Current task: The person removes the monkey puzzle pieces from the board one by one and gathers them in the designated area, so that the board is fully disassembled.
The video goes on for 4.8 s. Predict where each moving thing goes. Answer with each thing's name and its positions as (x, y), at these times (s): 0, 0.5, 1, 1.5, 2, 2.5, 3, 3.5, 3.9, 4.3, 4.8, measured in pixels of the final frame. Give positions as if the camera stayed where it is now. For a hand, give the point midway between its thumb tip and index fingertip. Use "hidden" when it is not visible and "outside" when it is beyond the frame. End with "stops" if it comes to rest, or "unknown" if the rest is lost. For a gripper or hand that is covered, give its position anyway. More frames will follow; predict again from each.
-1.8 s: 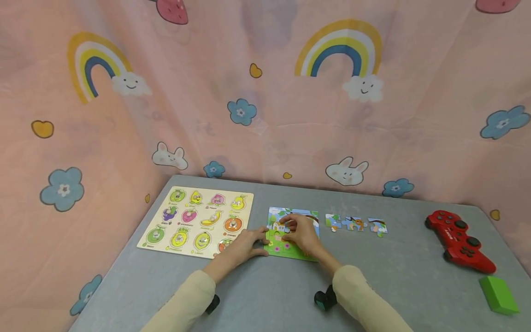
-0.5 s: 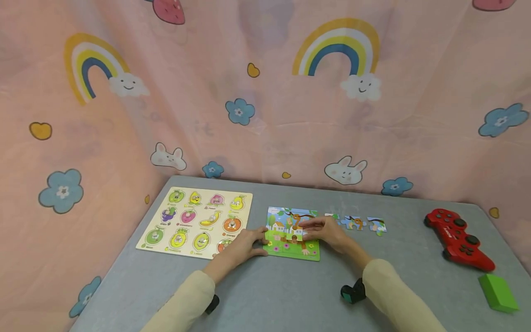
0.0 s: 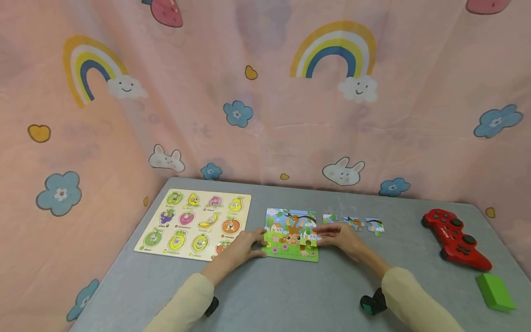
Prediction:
puzzle piece with white house: (310, 237) (327, 240) (336, 240) (334, 241) (335, 242) stops
right hand: (322, 235) (339, 237) (348, 237) (345, 237) (346, 237) (346, 237) (354, 232) (354, 227) (342, 227) (324, 228) (307, 226)

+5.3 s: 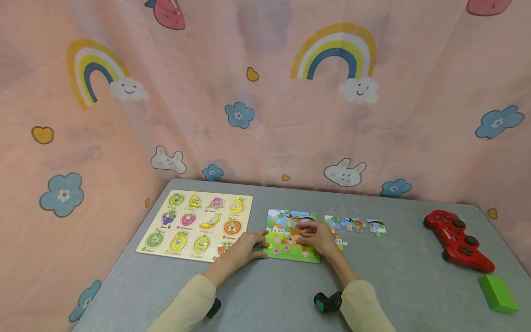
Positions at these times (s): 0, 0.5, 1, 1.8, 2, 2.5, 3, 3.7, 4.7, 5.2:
puzzle piece with monkey face: (293, 236) (294, 235) (295, 235) (299, 237) (303, 237) (319, 236) (332, 239) (353, 242) (359, 245) (360, 245)
right hand: (304, 232) (304, 232) (306, 228) (317, 230) (321, 230) (331, 233) (345, 236) (364, 241) (370, 241) (371, 241)

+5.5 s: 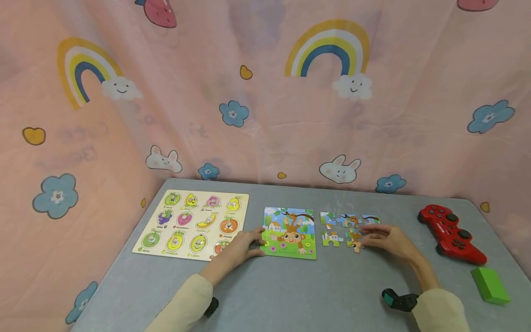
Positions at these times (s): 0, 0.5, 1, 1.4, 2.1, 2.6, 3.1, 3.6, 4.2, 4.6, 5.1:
puzzle piece with monkey ear and bush: (306, 233) (306, 233) (306, 233) (306, 233) (304, 232) (304, 231) (304, 230) (308, 229) (327, 233) (339, 234) (353, 235)
right hand: (367, 233) (345, 229) (321, 228) (315, 229) (312, 232) (312, 231) (311, 231) (320, 226) (338, 231) (347, 233) (361, 235)

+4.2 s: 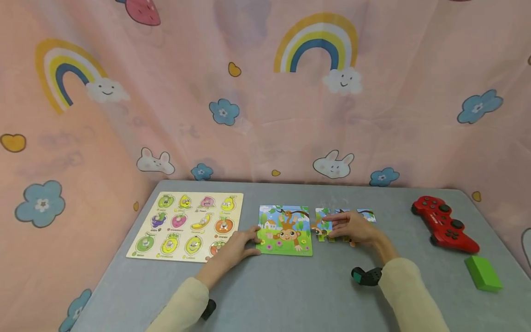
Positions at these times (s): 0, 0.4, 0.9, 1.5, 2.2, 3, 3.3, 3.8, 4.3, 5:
puzzle piece with monkey ear and bush: (323, 229) (334, 230) (348, 230) (362, 233) (372, 235) stops
right hand: (333, 227) (342, 228) (356, 229) (371, 231) (380, 234) (385, 230) (380, 226) (346, 227) (299, 233) (278, 239)

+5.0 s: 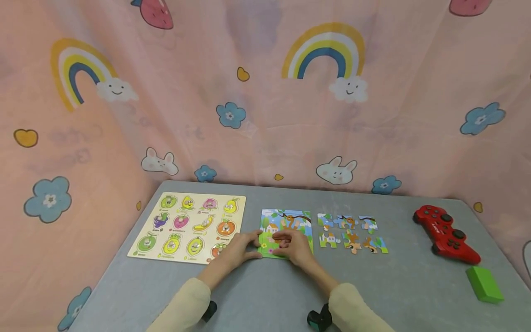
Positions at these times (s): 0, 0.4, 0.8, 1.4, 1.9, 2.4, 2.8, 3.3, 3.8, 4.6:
green puzzle piece with flowers: (269, 245) (270, 245) (269, 245) (269, 245) (268, 243) (287, 246) (309, 252) (327, 259) (334, 260) (337, 260)
right hand: (280, 243) (280, 244) (280, 244) (280, 244) (282, 242) (299, 245) (319, 250) (335, 258) (343, 259) (342, 260)

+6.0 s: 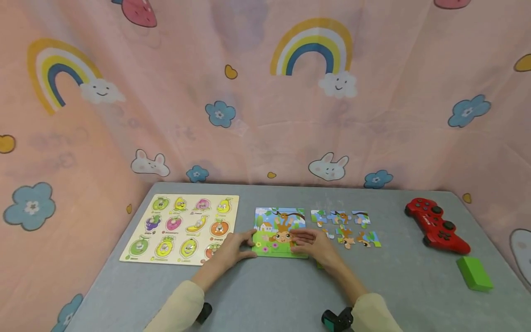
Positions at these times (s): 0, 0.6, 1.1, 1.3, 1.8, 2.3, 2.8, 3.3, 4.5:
green puzzle piece with monkey chin: (280, 248) (280, 247) (280, 247) (280, 245) (281, 245) (295, 245) (310, 246) (331, 253) (350, 261)
right hand: (299, 238) (292, 243) (291, 243) (290, 243) (295, 239) (309, 240) (324, 242) (344, 248) (363, 253)

